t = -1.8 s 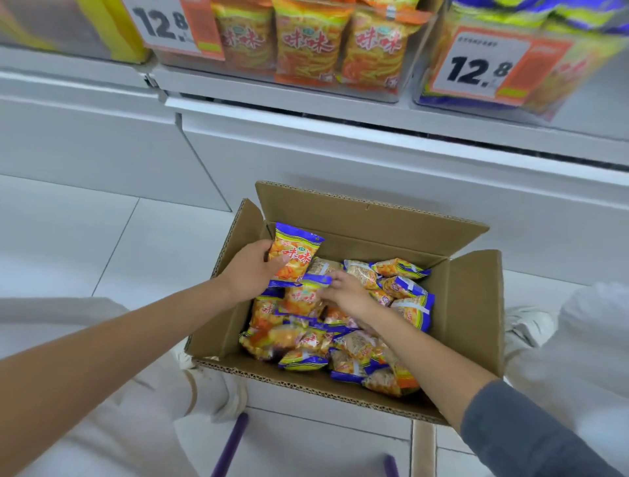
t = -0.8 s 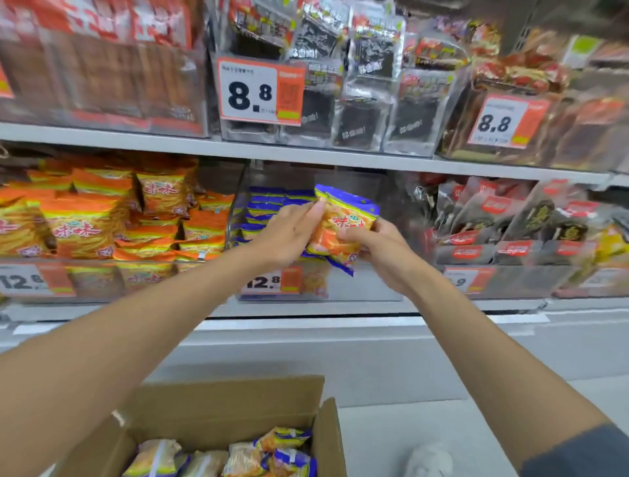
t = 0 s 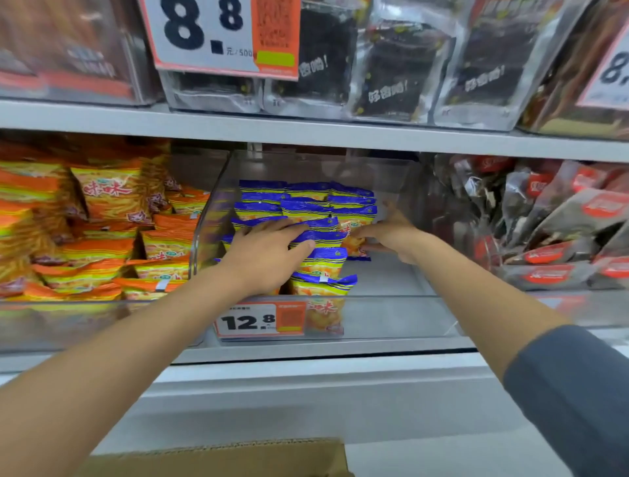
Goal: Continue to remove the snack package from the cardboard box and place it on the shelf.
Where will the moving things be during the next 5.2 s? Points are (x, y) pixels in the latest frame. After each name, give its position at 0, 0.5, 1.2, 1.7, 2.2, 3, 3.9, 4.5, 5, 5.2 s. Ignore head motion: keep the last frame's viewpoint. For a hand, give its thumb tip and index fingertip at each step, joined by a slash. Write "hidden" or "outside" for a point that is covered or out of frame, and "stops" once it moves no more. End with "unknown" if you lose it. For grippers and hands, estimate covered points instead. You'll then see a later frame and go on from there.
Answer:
orange snack packet: outside outside outside outside outside outside (94, 211) (70, 213) (70, 219) (65, 224)
left hand: (314, 240)/(309, 221) (276, 313)/(272, 317) outside outside outside outside/(126, 447) (24, 236)/(26, 180) (2, 231)/(34, 182) outside/(24, 204) outside/(23, 204)
right hand: (346, 236)/(371, 205) (336, 298)/(333, 283) outside outside outside outside/(126, 472) (53, 237)/(112, 211) (49, 231)/(127, 167) (79, 211)/(94, 176) (69, 214)/(81, 188)

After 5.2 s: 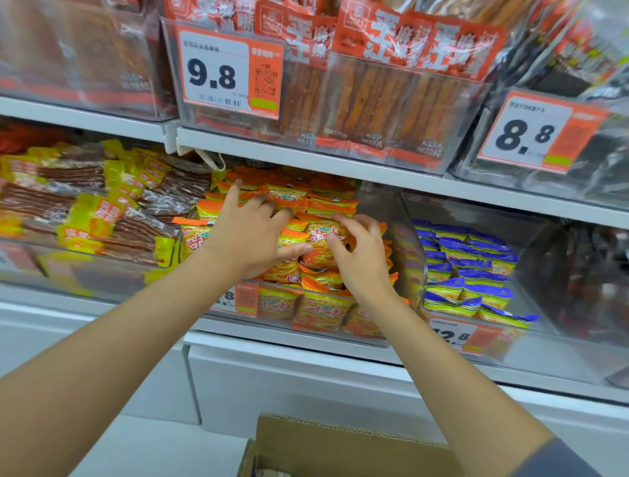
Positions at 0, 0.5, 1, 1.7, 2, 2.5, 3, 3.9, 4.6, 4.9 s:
blue-edged yellow snack packet: hidden outside outside outside outside outside outside (505, 361) hidden hidden
blue-edged yellow snack packet: hidden hidden outside outside outside outside outside (571, 373) (508, 301) (510, 300)
left hand: (311, 243)/(283, 218) (337, 292)/(326, 290) outside outside outside outside outside (581, 359)/(544, 306) (492, 286)/(480, 257) (491, 286)/(481, 259)
right hand: (330, 232)/(333, 214) (363, 307)/(360, 306) outside outside outside outside outside (559, 386)/(544, 333) (509, 317)/(504, 299) (507, 311)/(525, 258)

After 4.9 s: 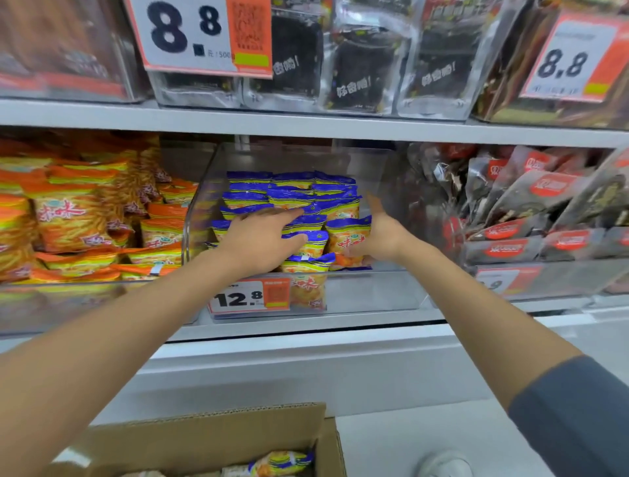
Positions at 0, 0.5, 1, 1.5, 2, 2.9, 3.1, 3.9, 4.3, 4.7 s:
blue-edged yellow snack packet: hidden hidden hidden outside outside outside outside outside outside (233, 356)
blue-edged yellow snack packet: hidden hidden hidden outside outside outside outside outside (204, 454) (314, 286)
left hand: (305, 231)/(302, 203) (302, 233)/(301, 203) (305, 229)/(300, 200) (197, 434)/(187, 438) outside outside outside outside (176, 458)/(182, 430) (308, 265)/(310, 276)
right hand: (343, 253)/(362, 194) (334, 260)/(344, 212) (347, 247)/(353, 199) (252, 424)/(247, 414) outside outside outside outside (202, 458)/(207, 429) (317, 290)/(320, 239)

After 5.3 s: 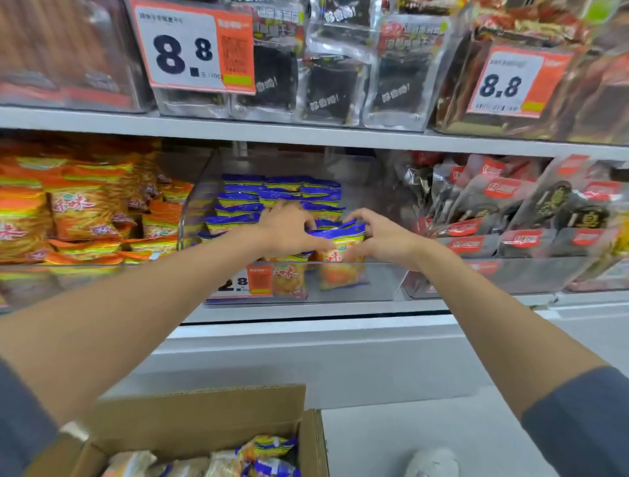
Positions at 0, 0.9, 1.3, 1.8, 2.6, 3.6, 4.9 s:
blue-edged yellow snack packet: (341, 256) (329, 270) (339, 266) stops
blue-edged yellow snack packet: hidden outside outside outside outside (125, 452) (170, 372)
blue-edged yellow snack packet: hidden (222, 470) (222, 470) (222, 470) (219, 471) (200, 438) (224, 364)
left hand: (336, 243)/(316, 231) (307, 251)/(305, 247) (155, 449)/(150, 448) outside outside (149, 475)/(131, 445) (208, 463)/(212, 342)
right hand: (341, 260)/(342, 230) (330, 255)/(326, 242) (217, 453)/(210, 447) outside/(172, 468) (210, 469)/(210, 455) (200, 428)/(188, 425) (193, 395)/(205, 308)

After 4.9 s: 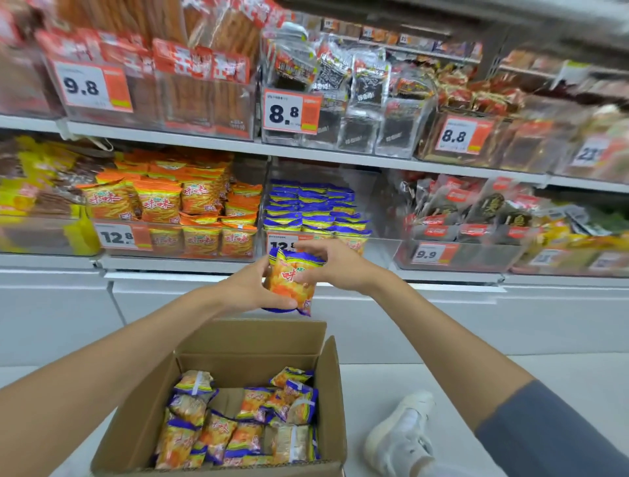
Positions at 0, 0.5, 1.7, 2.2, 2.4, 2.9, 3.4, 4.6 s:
blue-edged yellow snack packet: (294, 280) (328, 238) (363, 194) (362, 204) (363, 208) (362, 208) (361, 207) hidden
left hand: (301, 305)/(292, 265) (332, 268)/(329, 222) (348, 212)/(336, 194) (347, 212)/(336, 193) (348, 212)/(336, 193) (348, 212)/(336, 192) (349, 211)/(338, 191) (199, 400)/(201, 394)
right hand: (292, 278)/(291, 245) (324, 271)/(325, 218) (362, 200)/(364, 193) (363, 214)/(357, 196) (366, 210)/(354, 197) (361, 211)/(359, 201) (359, 207)/(359, 196) (227, 413)/(232, 404)

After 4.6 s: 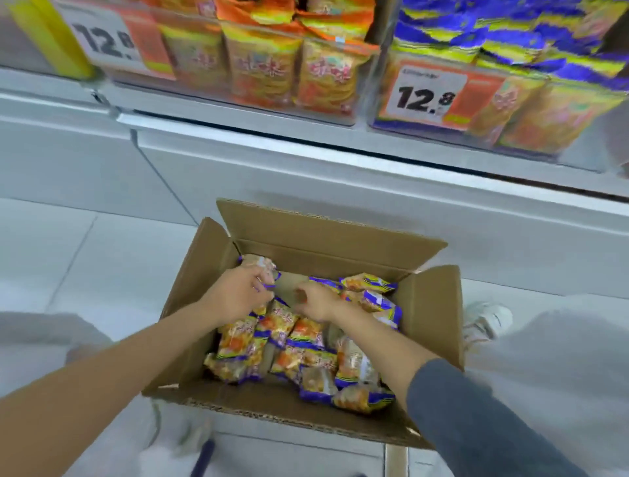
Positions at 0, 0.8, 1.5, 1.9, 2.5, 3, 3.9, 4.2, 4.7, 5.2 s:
blue-edged yellow snack packet: (278, 321) (282, 312) (272, 294) (294, 268) (414, 221) outside hidden hidden hidden hidden
blue-edged yellow snack packet: hidden (318, 299) (317, 312) (354, 273) (463, 221) outside (595, 29) (585, 43) (594, 41) (601, 41)
left hand: (261, 302)/(264, 299) (288, 322)/(278, 303) (281, 304)/(269, 277) (314, 266)/(297, 252) (460, 254)/(451, 209) outside (563, 65)/(536, 58) (564, 66)/(526, 58) (567, 66)/(565, 33) (567, 66)/(567, 34)
right hand: (291, 309)/(296, 297) (307, 327)/(307, 290) (320, 308)/(308, 306) (366, 253)/(350, 252) (449, 208)/(445, 130) outside (601, 67)/(607, 2) (602, 80)/(600, 22) (606, 57)/(610, 11) (597, 64)/(606, 16)

